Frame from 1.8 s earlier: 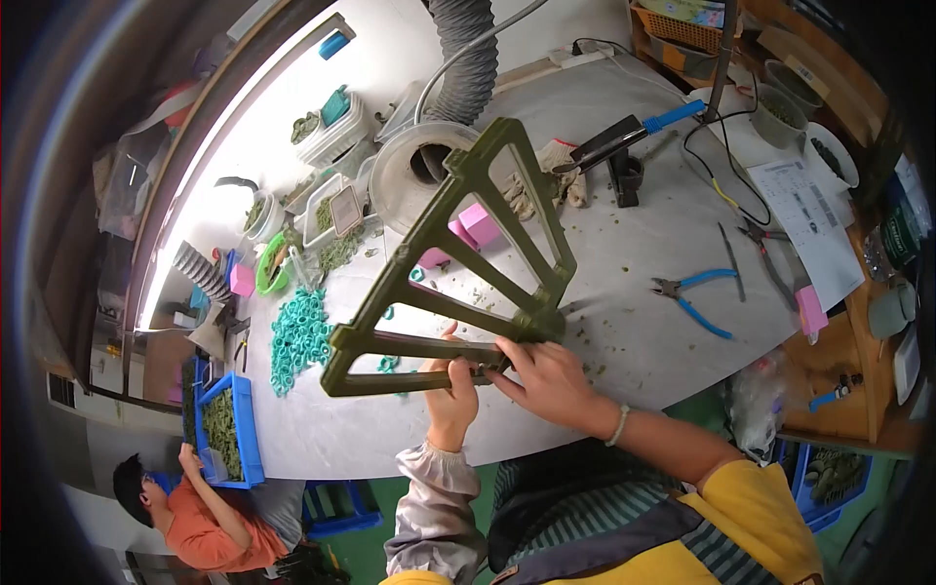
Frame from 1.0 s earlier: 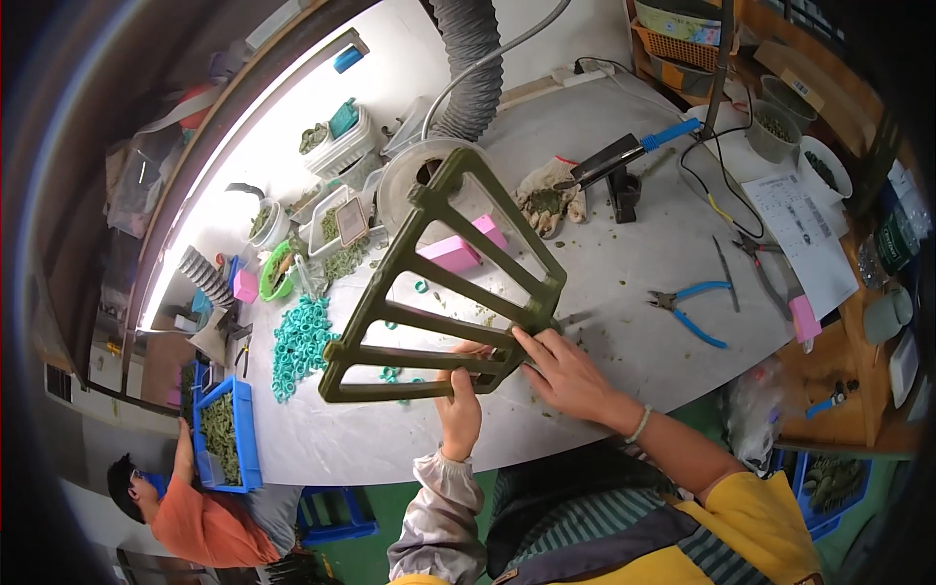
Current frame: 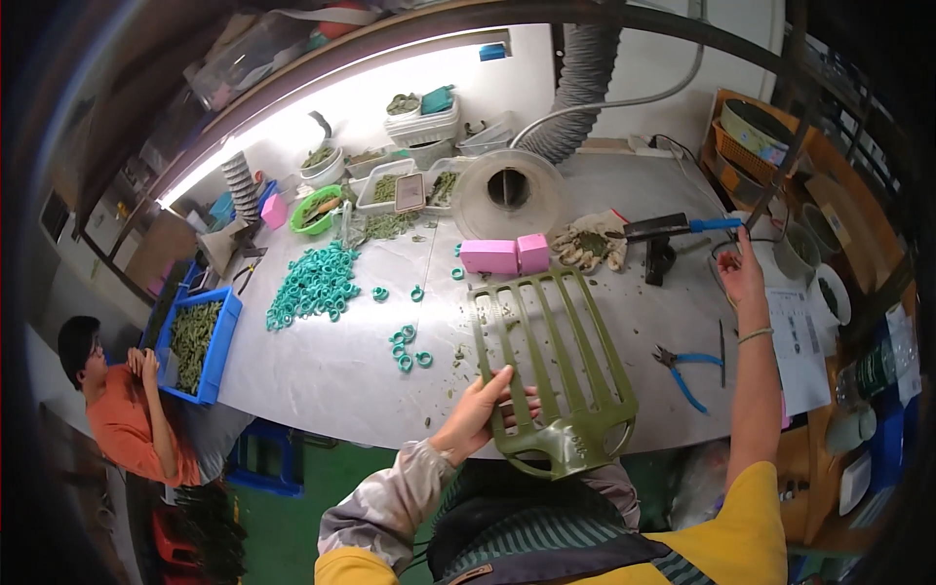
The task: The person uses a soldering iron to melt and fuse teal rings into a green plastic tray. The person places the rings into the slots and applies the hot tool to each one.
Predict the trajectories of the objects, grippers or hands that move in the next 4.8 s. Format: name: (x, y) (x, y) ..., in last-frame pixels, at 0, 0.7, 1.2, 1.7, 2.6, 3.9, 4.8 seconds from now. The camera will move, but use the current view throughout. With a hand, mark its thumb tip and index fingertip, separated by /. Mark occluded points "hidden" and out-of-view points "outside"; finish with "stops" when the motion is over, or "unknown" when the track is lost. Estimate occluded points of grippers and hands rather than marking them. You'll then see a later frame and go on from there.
blue-handled soldering iron: (684, 227) (684, 227) (684, 227) (684, 227) (687, 231) (551, 312) (556, 325)
teal ring: (417, 294) (417, 294) (417, 294) (417, 294) (414, 292) (469, 300) (469, 298)
bunch of teal rings: hidden hidden (320, 295) (346, 296) (374, 309) stops
left hand: (505, 368)/(520, 381) (495, 384)/(508, 385) (349, 322)/(338, 307) (348, 289)/(337, 281) (409, 306)/(415, 296) (471, 311)/(474, 295) (394, 322)/(386, 316)
right hand: (741, 231)/(733, 251) (762, 545)/(750, 543) unknown

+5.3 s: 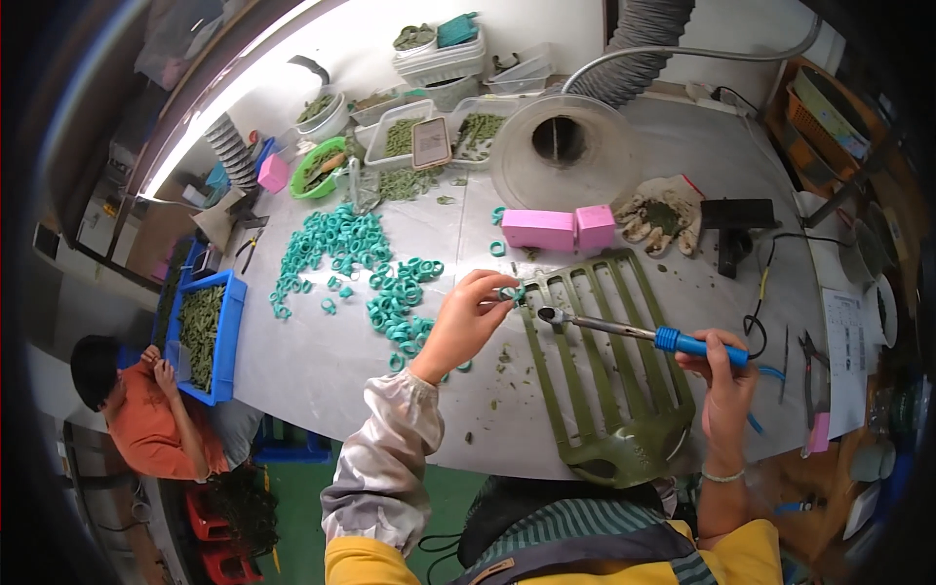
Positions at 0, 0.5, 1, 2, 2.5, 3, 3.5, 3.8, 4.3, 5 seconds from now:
blue-handled soldering iron: (646, 335) (641, 316) (655, 340) (668, 317) (685, 329) (680, 340) (690, 317) (681, 311) (698, 332) (715, 321)
teal ring: (515, 292) (543, 282) stops
left hand: (510, 303)/(516, 286) (538, 292)/(544, 272) (425, 282)/(419, 272) (564, 285)/(569, 265) (564, 283)/(568, 263) (428, 279)/(421, 267) (585, 278)/(593, 258) (585, 277)/(593, 257) (426, 265)/(443, 247) (607, 279)/(613, 259)
right hand: (715, 338)/(701, 337) (700, 323)/(685, 320) (724, 337)/(708, 338) (726, 325)/(711, 322) (749, 333)/(733, 332) (748, 338)/(731, 340) (748, 327)/(735, 324) (738, 323)/(724, 319) (763, 337)/(747, 334) (774, 330)/(757, 328)

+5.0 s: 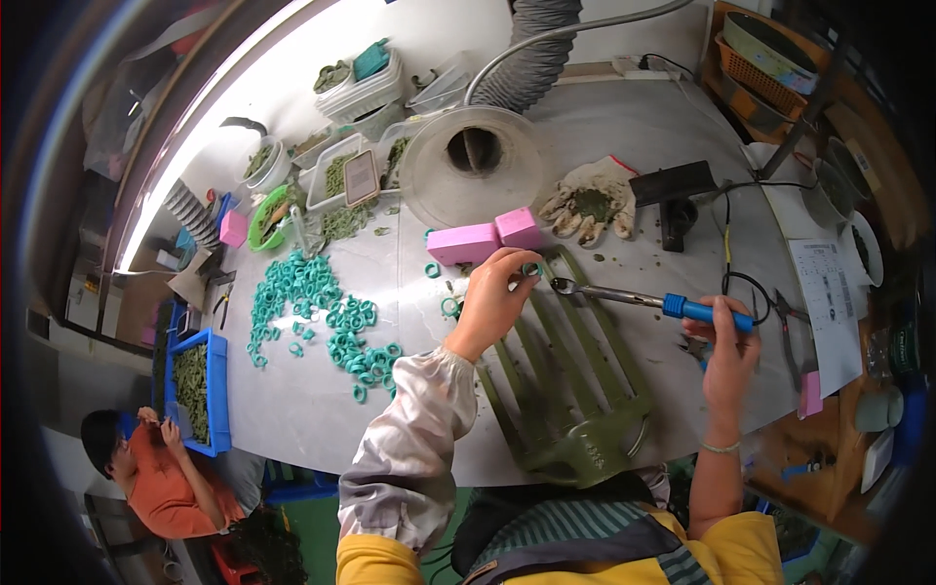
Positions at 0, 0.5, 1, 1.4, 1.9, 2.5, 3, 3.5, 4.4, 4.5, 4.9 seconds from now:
blue-handled soldering iron: (657, 303) (650, 297) (659, 314) (680, 304) (668, 287) (681, 311) (622, 324) (557, 322) (582, 345) stops
teal ring: hidden hidden hidden (477, 279) (568, 254) stops
teal ring: hidden hidden hidden hidden hidden hidden (386, 325) (455, 326) stops
teal ring: hidden hidden hidden hidden hidden hidden hidden hidden (397, 342) (398, 347) (449, 349)
left hand: (538, 281)/(540, 260) (539, 272)/(542, 250) (359, 307)/(356, 302) (481, 284)/(479, 265) (571, 260)/(570, 240) (416, 275)/(412, 265) (395, 328)/(383, 324) (459, 336)/(458, 317) (401, 353)/(395, 335) (409, 355)/(404, 335) (454, 356)/(456, 339)
right hand: (723, 302)/(705, 302) (709, 298)/(696, 295) (731, 308)/(716, 310) (748, 306)/(731, 305) (727, 292)/(710, 289) (752, 309)/(738, 307) (698, 308)/(682, 311) (620, 306)/(607, 307) (657, 321)/(640, 329) (659, 319)/(642, 327) (648, 325)/(633, 330)

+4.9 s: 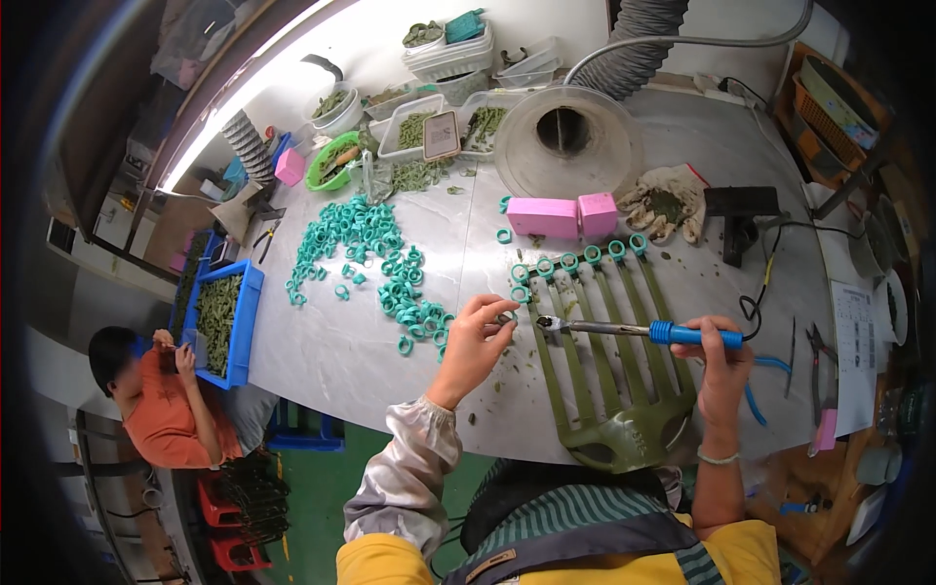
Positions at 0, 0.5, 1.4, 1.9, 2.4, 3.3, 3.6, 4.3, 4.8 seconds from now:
blue-handled soldering iron: (643, 331) (643, 335) (656, 349) (644, 345) (660, 360) (662, 366) (668, 367) stops
teal ring: hidden hidden (453, 322) (536, 338) stops
left hand: (513, 324)/(518, 307) (529, 329)/(534, 308) (452, 330)/(455, 316) (533, 350)/(539, 329) (480, 327)/(486, 317) (462, 350)/(460, 324) (493, 353)/(488, 335) (453, 337)/(447, 326) (444, 373)/(431, 356)
right hand: (708, 324)/(693, 327) (708, 327)/(693, 333) (729, 336)/(711, 341) (707, 337)/(693, 340) (728, 344)/(712, 352) (738, 348)/(717, 357) (742, 351)/(724, 358) stops

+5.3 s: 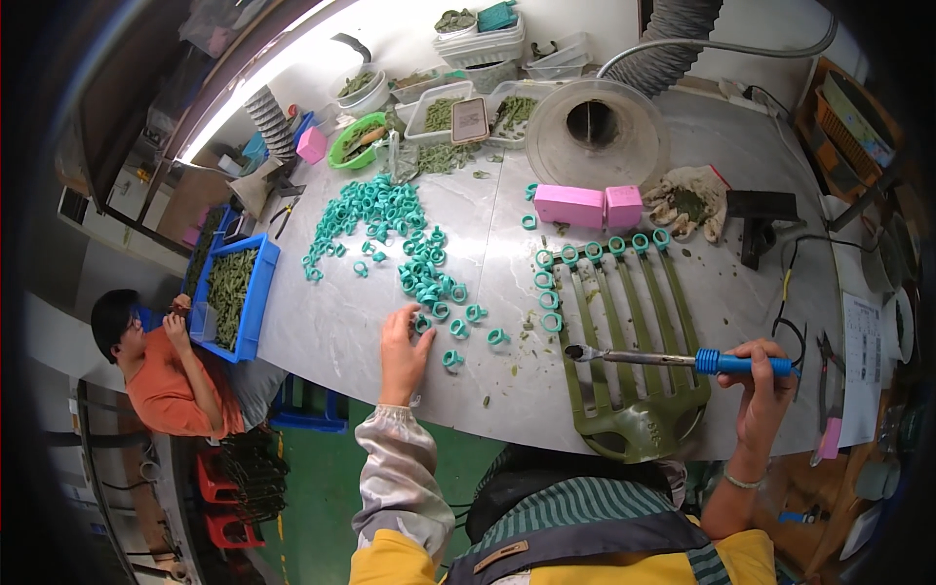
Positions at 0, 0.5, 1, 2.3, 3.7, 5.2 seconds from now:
left hand: (426, 329)/(417, 313) (415, 309)/(419, 297) (395, 313)/(399, 305) (398, 309)/(395, 294) (545, 357)/(553, 335) (549, 383)/(556, 362)
right hand: (761, 349)/(743, 353) (762, 350)/(744, 356) (762, 352)/(745, 357) (761, 352)/(748, 355) (751, 348)/(734, 352) (755, 365)/(737, 371)

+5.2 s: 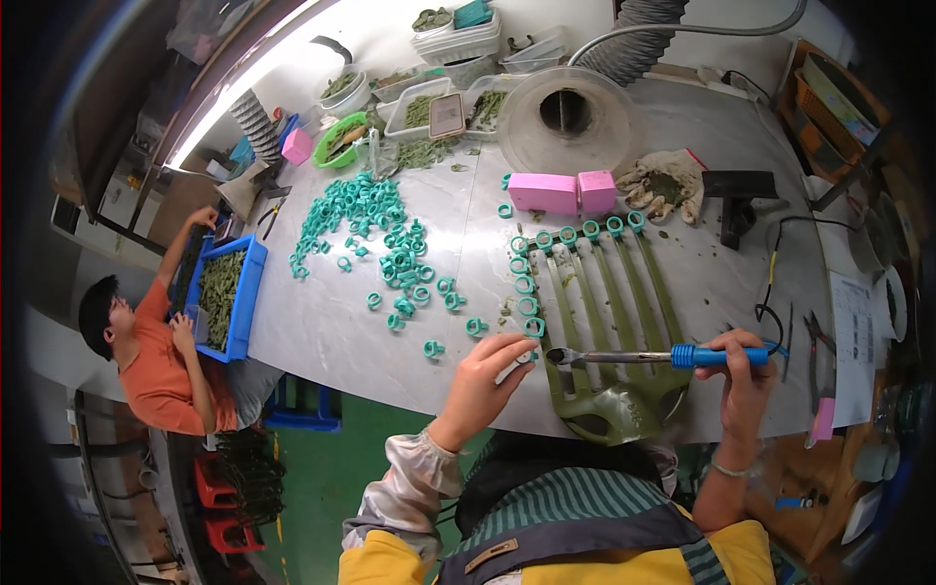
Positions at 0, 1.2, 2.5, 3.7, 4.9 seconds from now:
blue-handled soldering iron: (664, 357) (674, 374) (731, 332) (694, 309) (666, 301)
teal ring: (433, 350) (505, 368) hidden (536, 377) (536, 377)
teal ring: (475, 326) (475, 326) (475, 326) (500, 288) (542, 261)
left hand: (529, 367)/(534, 345) (500, 375)/(507, 353) (609, 397)/(580, 373) (502, 299)/(503, 274) (453, 284)/(451, 267)
right hand: (736, 341)/(718, 349) (744, 353)/(729, 359) (804, 338)/(790, 337) (763, 312)/(749, 310) (738, 299)/(722, 298)

